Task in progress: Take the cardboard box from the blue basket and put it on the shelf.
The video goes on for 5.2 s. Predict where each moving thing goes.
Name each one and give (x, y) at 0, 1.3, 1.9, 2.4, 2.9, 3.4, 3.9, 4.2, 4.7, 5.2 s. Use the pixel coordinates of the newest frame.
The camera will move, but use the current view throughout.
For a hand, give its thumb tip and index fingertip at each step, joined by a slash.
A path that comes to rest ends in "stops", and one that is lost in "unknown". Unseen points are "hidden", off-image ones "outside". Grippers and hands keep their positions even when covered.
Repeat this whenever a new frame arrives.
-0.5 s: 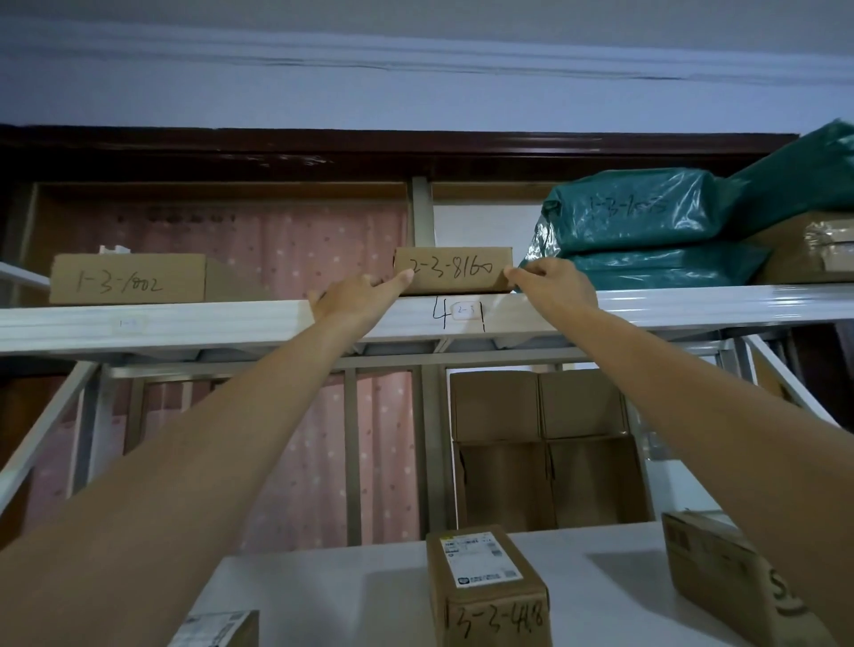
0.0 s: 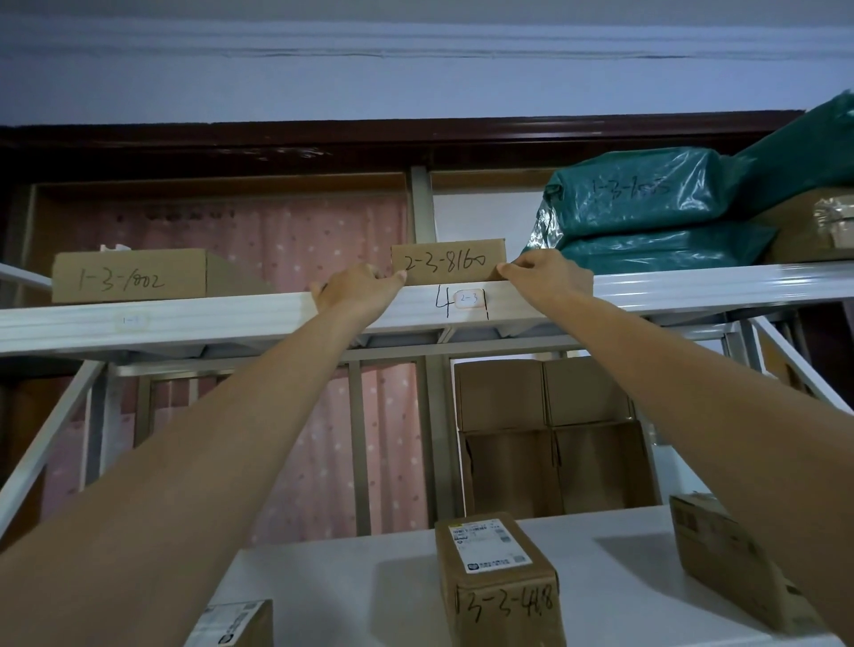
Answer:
cardboard box marked 2-3-8160: (448, 261) (430, 266) hidden hidden hidden hidden hidden hidden hidden hidden
flat cardboard box marked 3-2-3187: (232, 626) (232, 626) (243, 635) (232, 632) (195, 640) stops
SF Express cardboard box: (738, 563) (738, 563) (738, 563) (738, 563) (738, 563) (738, 563) (738, 563) (738, 563) (738, 563) (747, 548)
left hand: (402, 266)/(389, 283) (171, 489)/(171, 486) outside outside (166, 550)/(160, 533) outside/(440, 626) outside/(438, 643) outside/(436, 643) (490, 577)/(477, 566) (803, 627)/(733, 591)
right hand: (502, 258)/(508, 269) (276, 505)/(316, 471) outside/(275, 614) outside/(270, 624) (296, 601)/(333, 542) outside/(558, 607) outside/(545, 630) outside/(546, 628) (673, 577)/(671, 554) outside

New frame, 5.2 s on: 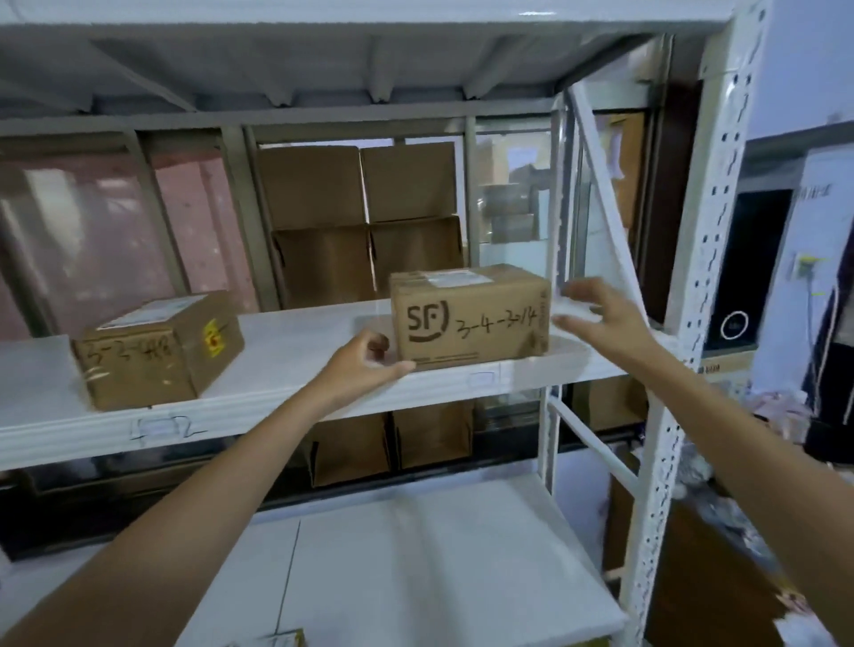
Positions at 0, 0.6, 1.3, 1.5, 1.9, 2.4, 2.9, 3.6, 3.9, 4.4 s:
SF Express cardboard box: (470, 317) (447, 314) (478, 308) (478, 308) hidden hidden hidden hidden hidden hidden
small cardboard box with white label: (278, 640) (278, 640) (278, 640) (278, 640) (278, 640) outside stops
left hand: (416, 363)/(394, 343) (403, 359)/(391, 352) (265, 530)/(259, 525) (221, 606)/(213, 603) outside outside outside outside outside outside
right hand: (552, 318)/(565, 291) (530, 340)/(533, 325) (438, 507)/(443, 493) (359, 590)/(369, 572) outside outside/(296, 641) outside/(298, 632) outside outside outside

